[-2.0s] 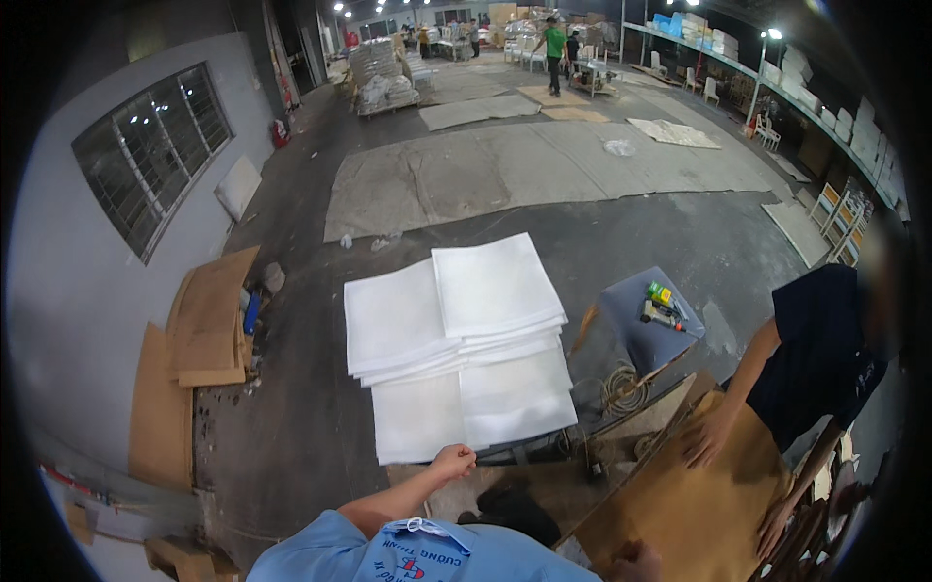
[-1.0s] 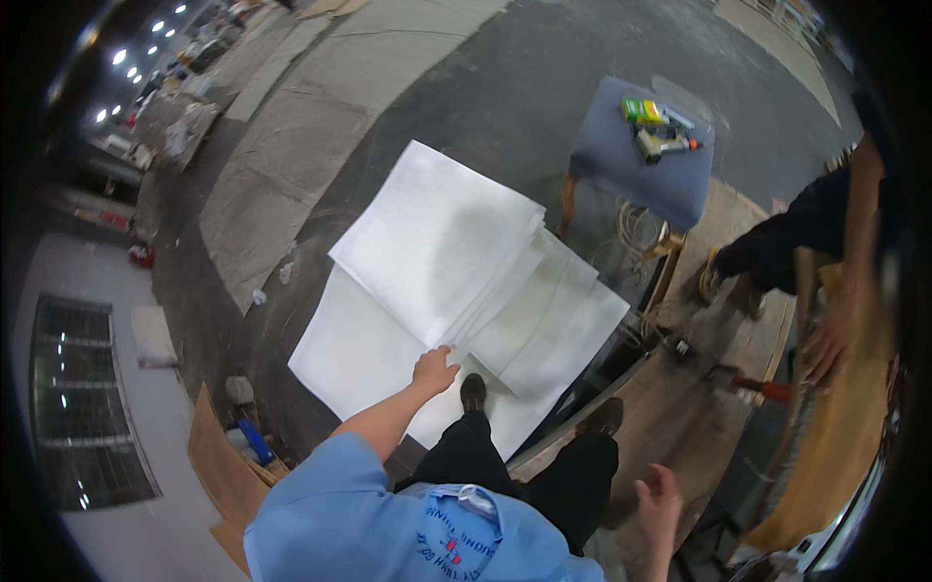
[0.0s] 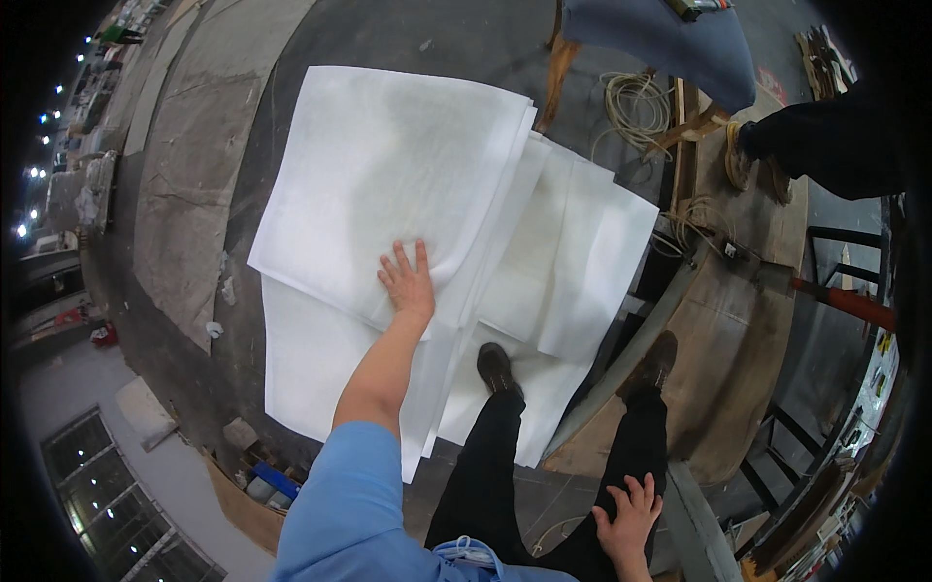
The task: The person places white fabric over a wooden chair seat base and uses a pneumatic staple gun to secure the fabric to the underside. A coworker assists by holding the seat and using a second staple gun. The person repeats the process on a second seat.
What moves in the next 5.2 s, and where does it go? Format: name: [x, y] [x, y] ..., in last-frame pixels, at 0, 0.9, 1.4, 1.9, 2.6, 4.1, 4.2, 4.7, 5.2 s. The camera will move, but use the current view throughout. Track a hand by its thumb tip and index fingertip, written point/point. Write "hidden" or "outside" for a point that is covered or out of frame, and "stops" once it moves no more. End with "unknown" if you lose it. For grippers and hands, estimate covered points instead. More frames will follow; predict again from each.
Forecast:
plywood seat base with white padding: [390, 189] [344, 134] [187, 122] hidden hidden hidden hidden hidden hidden
left hand: [418, 284]/[416, 238] [318, 272]/[293, 216] [69, 164]/[83, 140] unknown
right hand: [593, 514]/[611, 495] [616, 502]/[631, 484] [614, 476]/[629, 459] [708, 394]/[710, 379] [854, 457]/[823, 416] unknown

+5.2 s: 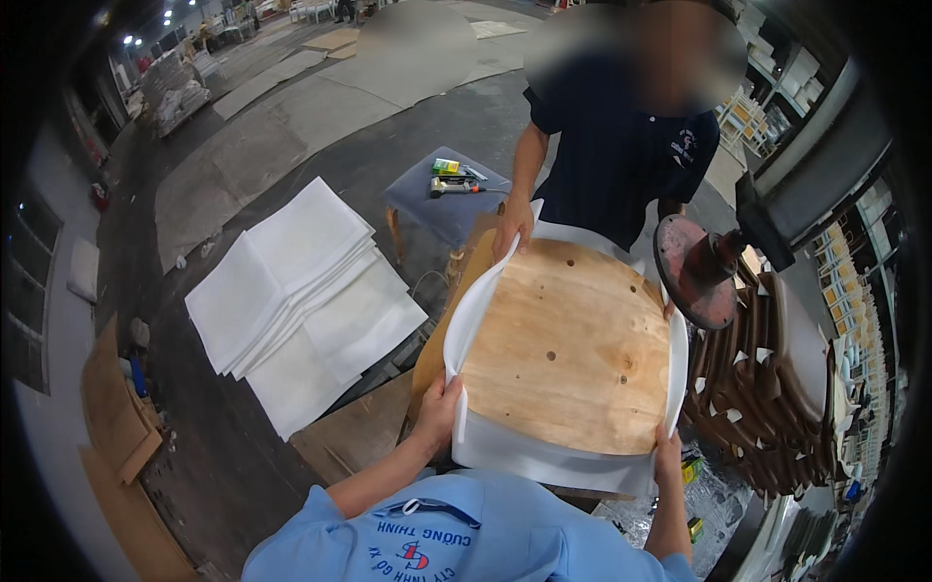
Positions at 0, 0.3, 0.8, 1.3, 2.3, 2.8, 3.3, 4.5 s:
brown leather cover with tan backing: [434, 356] [434, 356] [434, 356] [434, 356] [438, 342] [440, 335] [455, 310] hidden
left hand: [457, 376]/[464, 368] [458, 381]/[455, 370] [460, 403]/[441, 364] [494, 455]/[528, 436] [417, 369]/[416, 366] [432, 369]/[429, 362] [444, 335]/[438, 342] [483, 306]/[472, 277]
right hand: [661, 421]/[656, 419] [653, 422]/[648, 419] [640, 422]/[650, 413] [639, 420]/[651, 414] [660, 434]/[652, 434] [656, 432]/[651, 428] [647, 419]/[642, 423] [644, 414]/[640, 418]

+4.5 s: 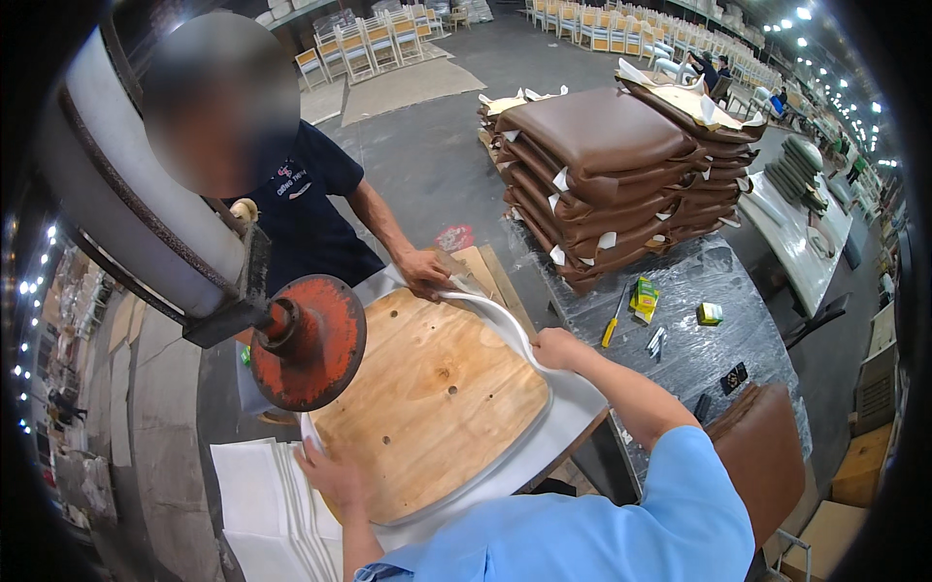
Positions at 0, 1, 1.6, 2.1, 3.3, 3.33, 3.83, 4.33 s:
brown leather cover with tan backing: hidden [309, 494] [313, 489] [313, 475] [306, 490] [305, 493] [293, 475] [500, 349]
left hand: [330, 448]/[304, 441] [344, 490]/[343, 484] [526, 370]/[522, 349] [528, 364]/[521, 342] [508, 368]/[508, 346] [498, 367]/[499, 345] [343, 488]/[347, 488] [344, 480]/[337, 476]

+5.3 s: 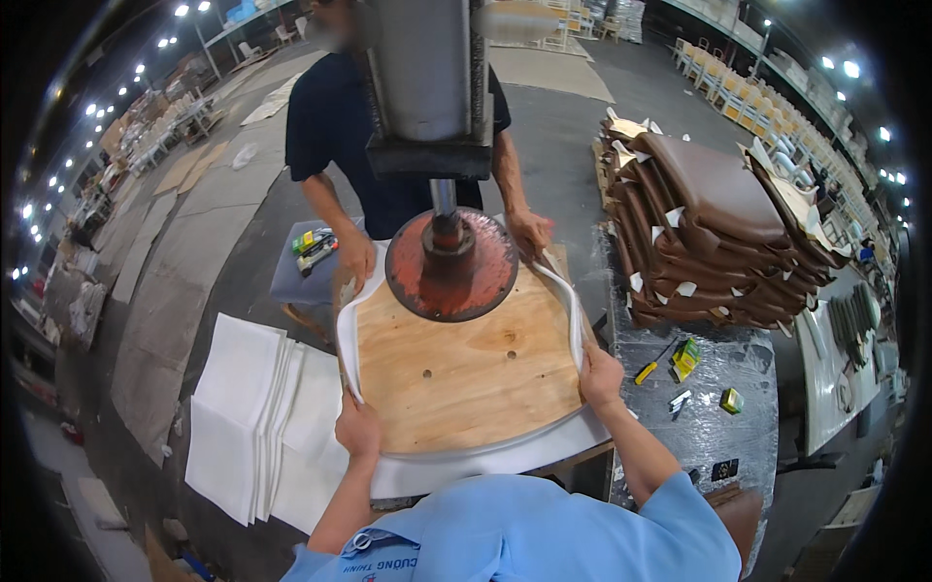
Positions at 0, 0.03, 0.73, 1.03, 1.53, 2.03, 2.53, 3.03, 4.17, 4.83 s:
brown leather cover with tan backing: [585, 320] [586, 320] [344, 348] [343, 348] [348, 343] [354, 354] [356, 358] [357, 365] [353, 375] [355, 340]
left hand: [357, 399]/[349, 383] [357, 399]/[350, 383] [365, 393]/[357, 375] [363, 396]/[356, 378] [355, 391]/[350, 375] [356, 394]/[356, 389] [383, 421]/[372, 414] [378, 428]/[369, 431] [365, 451]/[368, 461] [396, 394]/[388, 401]
right hand: [585, 352]/[583, 341] [585, 352]/[583, 342] [583, 352]/[579, 333] [584, 349]/[579, 332] [590, 343]/[589, 342] [589, 343]/[589, 347] [581, 346]/[582, 342] [373, 410]/[375, 412] [362, 408]/[365, 409] [460, 389]/[457, 376]

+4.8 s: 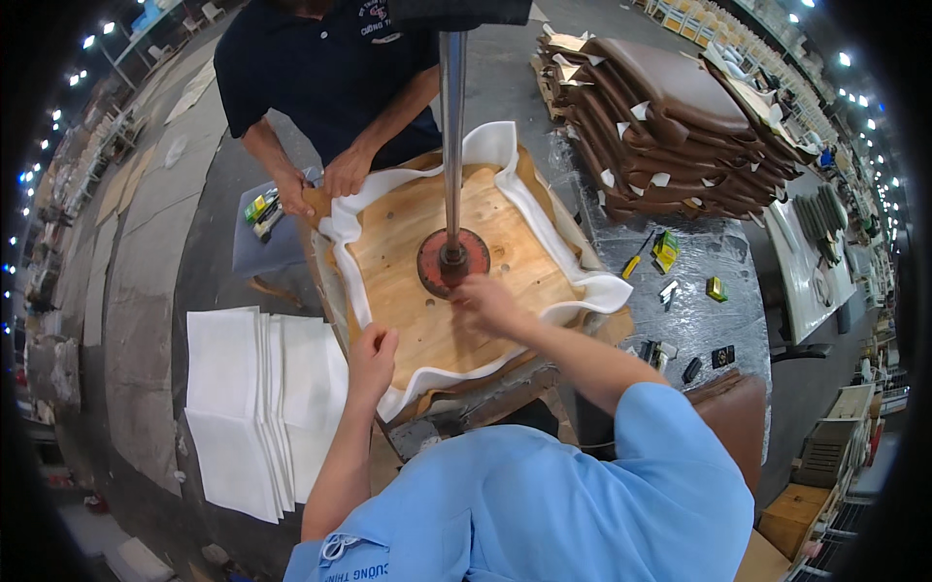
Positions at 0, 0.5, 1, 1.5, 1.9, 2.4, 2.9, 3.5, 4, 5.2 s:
brown leather cover with tan backing: [338, 291] [335, 299] [343, 328] [345, 317] [342, 305] [342, 309] [342, 306] [341, 302] [340, 299] [499, 315]
left hand: [396, 334]/[390, 344] [414, 322]/[408, 325] [384, 420]/[400, 426] [404, 392]/[426, 415] [398, 381]/[425, 398] [401, 377]/[424, 396] [384, 379]/[407, 401] [437, 369]/[462, 386] [429, 376]/[453, 394] [527, 317]/[525, 310]
right hand: [461, 313]/[454, 301] [512, 275]/[512, 255] [531, 370]/[526, 386] [499, 355]/[490, 377] [484, 353]/[483, 389] [488, 361]/[487, 391] [488, 367]/[488, 397] [554, 329]/[541, 362] [555, 330]/[546, 361] [652, 374]/[658, 376]

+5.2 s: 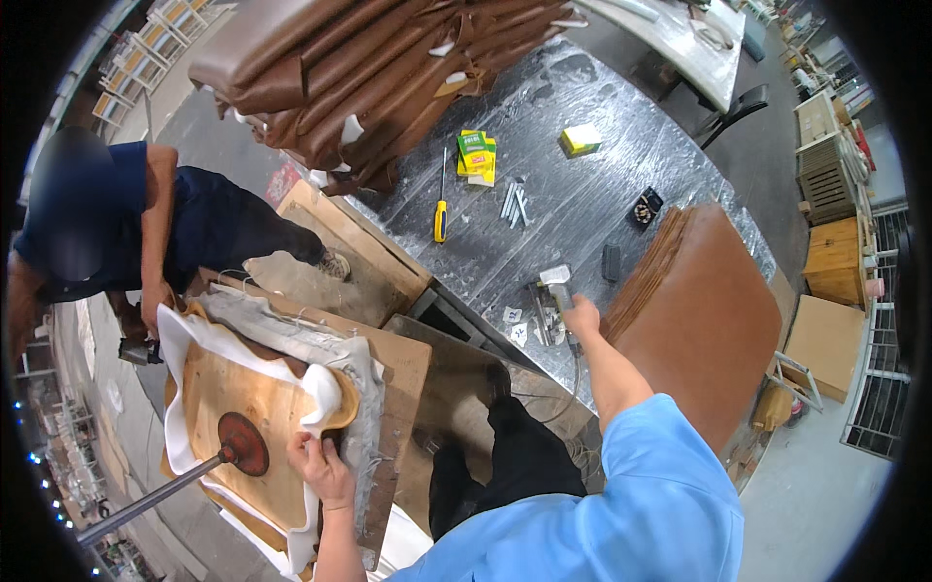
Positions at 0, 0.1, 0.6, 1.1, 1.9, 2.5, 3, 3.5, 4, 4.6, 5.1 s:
brown leather cover with tan backing: [342, 404] [338, 412] [344, 382] [240, 526] stops
pneumatic staple gun: [555, 295] [552, 295] [541, 309] [405, 437] [372, 469] [383, 474] [432, 417] [446, 336] [456, 311] [446, 356] [419, 423]
strip of staples: hidden hidden hidden hidden hidden hidden hidden [521, 207] [524, 213] [492, 259] [413, 450]
left hand: [327, 440]/[321, 435] [323, 442]/[316, 435] [323, 429]/[317, 425] [375, 485]/[404, 458] [414, 525]/[390, 485] [390, 518]/[373, 486] [400, 429]/[449, 410] [474, 380]/[471, 335] [494, 372]/[489, 333] [459, 362]/[442, 310] [431, 441]/[398, 386]
right hand: [562, 305]/[574, 298] [555, 304]/[569, 291] [526, 312]/[542, 289] [405, 445]/[380, 414] [341, 414]/[335, 457] [369, 400]/[348, 429] [426, 324]/[402, 362] [503, 242]/[509, 249] [510, 231]/[515, 236] [517, 291]/[527, 290] [438, 457]/[451, 440]

